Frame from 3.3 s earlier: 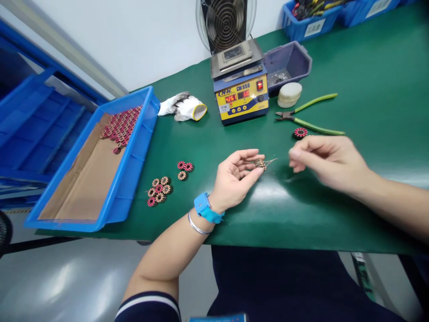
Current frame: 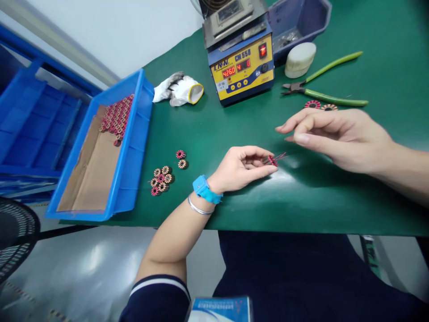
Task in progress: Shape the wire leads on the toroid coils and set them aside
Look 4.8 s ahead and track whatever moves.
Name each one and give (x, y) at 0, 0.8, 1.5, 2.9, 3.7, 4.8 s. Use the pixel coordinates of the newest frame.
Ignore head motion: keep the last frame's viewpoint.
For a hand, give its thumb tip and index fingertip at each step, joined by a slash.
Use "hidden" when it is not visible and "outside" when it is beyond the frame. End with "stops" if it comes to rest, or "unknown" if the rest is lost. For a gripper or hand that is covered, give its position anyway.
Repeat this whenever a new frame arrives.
left hand: (285, 178)/(277, 161) (286, 183)/(279, 163) (285, 168)/(267, 152) (286, 171)/(273, 152) (281, 164)/(274, 148) (289, 168)/(273, 150)
right hand: (289, 146)/(293, 150) (283, 172)/(283, 174) (285, 163)/(287, 163) (287, 153)/(292, 158) (287, 148)/(289, 145) (284, 157)/(282, 154)

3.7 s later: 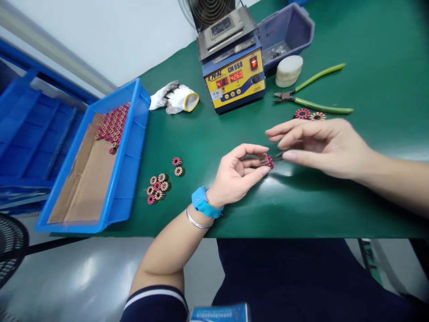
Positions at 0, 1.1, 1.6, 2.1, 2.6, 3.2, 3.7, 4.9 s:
left hand: (275, 171)/(268, 155) (282, 175)/(267, 157) (283, 177)/(267, 158) (279, 174)/(271, 158) (276, 169)/(267, 157) (277, 174)/(273, 157) (274, 172)/(265, 156) (280, 177)/(266, 156)
right hand: (280, 155)/(282, 152) (277, 163)/(276, 161) (274, 161)/(278, 165) (273, 167)/(277, 168) (284, 155)/(286, 154) (275, 165)/(278, 165) (279, 166)/(279, 164) (286, 162)/(270, 160)

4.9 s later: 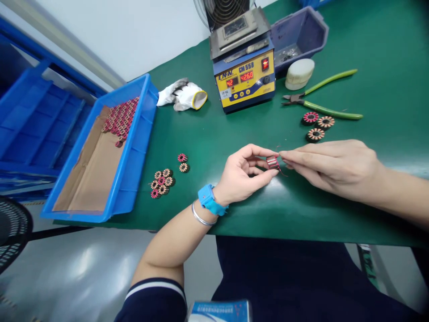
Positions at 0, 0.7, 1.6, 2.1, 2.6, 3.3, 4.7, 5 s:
red-wound toroid coil: (273, 163) (274, 169) (261, 175) (259, 174) hidden hidden (259, 174) (259, 174)
left hand: (287, 178)/(274, 157) (285, 176)/(284, 167) (280, 181)/(275, 185) (280, 178)/(276, 181) (281, 163)/(268, 167) (271, 162)/(266, 167) (278, 177)/(272, 182) (280, 176)/(271, 179)
right hand: (293, 164)/(278, 160) (289, 174)/(290, 180) (287, 179)/(285, 182) (282, 175)/(285, 180) (282, 162)/(272, 163) (280, 168)/(269, 166) (282, 178)/(280, 176) (283, 176)/(275, 178)

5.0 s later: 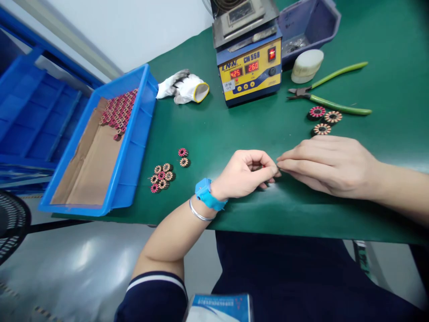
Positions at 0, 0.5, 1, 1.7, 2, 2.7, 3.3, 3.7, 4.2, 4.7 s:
red-wound toroid coil: (262, 169) (262, 170) (262, 171) (262, 170) (263, 171) (265, 174) (258, 166) (268, 163) (273, 157) (275, 153)
left hand: (285, 172)/(275, 175) (288, 175)/(275, 178) (282, 173)/(276, 180) (280, 172)/(275, 178) (283, 174)/(275, 177) (278, 174)/(275, 182) (291, 171)/(276, 174) (297, 173)/(282, 163) (290, 169)/(281, 147) (287, 166)/(279, 140)
right hand: (287, 172)/(279, 173) (288, 176)/(282, 171) (281, 172)/(288, 177) (281, 172)/(286, 175) (287, 171)/(286, 175) (277, 167)/(289, 179) (292, 158)/(303, 167) (285, 164)/(291, 170) (289, 159)/(295, 165) (291, 151)/(301, 157)

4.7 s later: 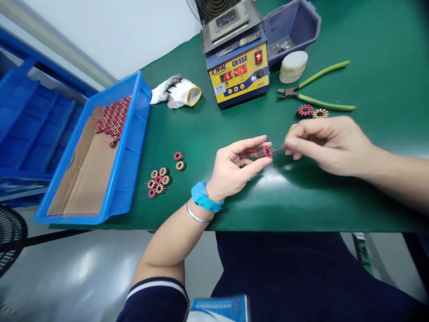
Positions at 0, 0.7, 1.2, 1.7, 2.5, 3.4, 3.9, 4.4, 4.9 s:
red-wound toroid coil: (266, 152) (268, 158) (271, 160) (297, 134) (303, 128) stops
red-wound toroid coil: (178, 156) (178, 156) (178, 156) (202, 155) (257, 154) (261, 160) stops
left hand: (277, 164)/(269, 140) (278, 168)/(274, 139) (276, 168)/(273, 138) (193, 152)/(173, 139) (266, 166)/(262, 150) (270, 171)/(267, 158) (271, 174)/(267, 158) (274, 173)/(261, 156) (277, 174)/(266, 157)
right hand: (279, 149)/(291, 155) (276, 152)/(277, 154) (278, 168)/(269, 129) (279, 157)/(269, 126) (269, 169)/(260, 136) (285, 140)/(287, 148) (271, 168)/(268, 166) (272, 165)/(276, 164) (272, 163)/(272, 161)

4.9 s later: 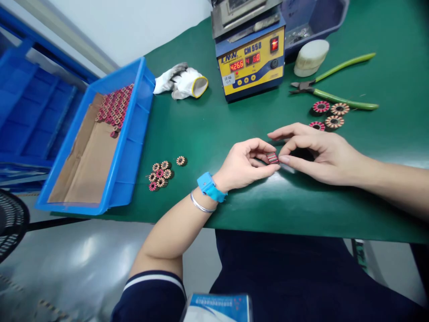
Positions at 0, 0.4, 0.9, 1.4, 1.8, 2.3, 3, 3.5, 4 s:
red-wound toroid coil: (272, 158) (272, 159) (273, 152) (286, 155) (283, 154) (278, 149) (274, 153) (273, 153) (279, 150)
left hand: (287, 173)/(275, 155) (288, 173)/(278, 156) (283, 167)/(277, 148) (286, 166)/(284, 154) (290, 169)/(277, 151) (287, 164)/(275, 147) (294, 172)/(274, 151) (291, 171)/(274, 151) (287, 159)/(279, 148)
right hand: (282, 162)/(282, 160) (283, 161)/(285, 163) (287, 146)/(289, 151) (288, 156)/(295, 160) (283, 166)/(282, 158) (283, 161)/(286, 160) (284, 157)/(284, 158) (286, 153)/(289, 154) (281, 156)/(282, 157)

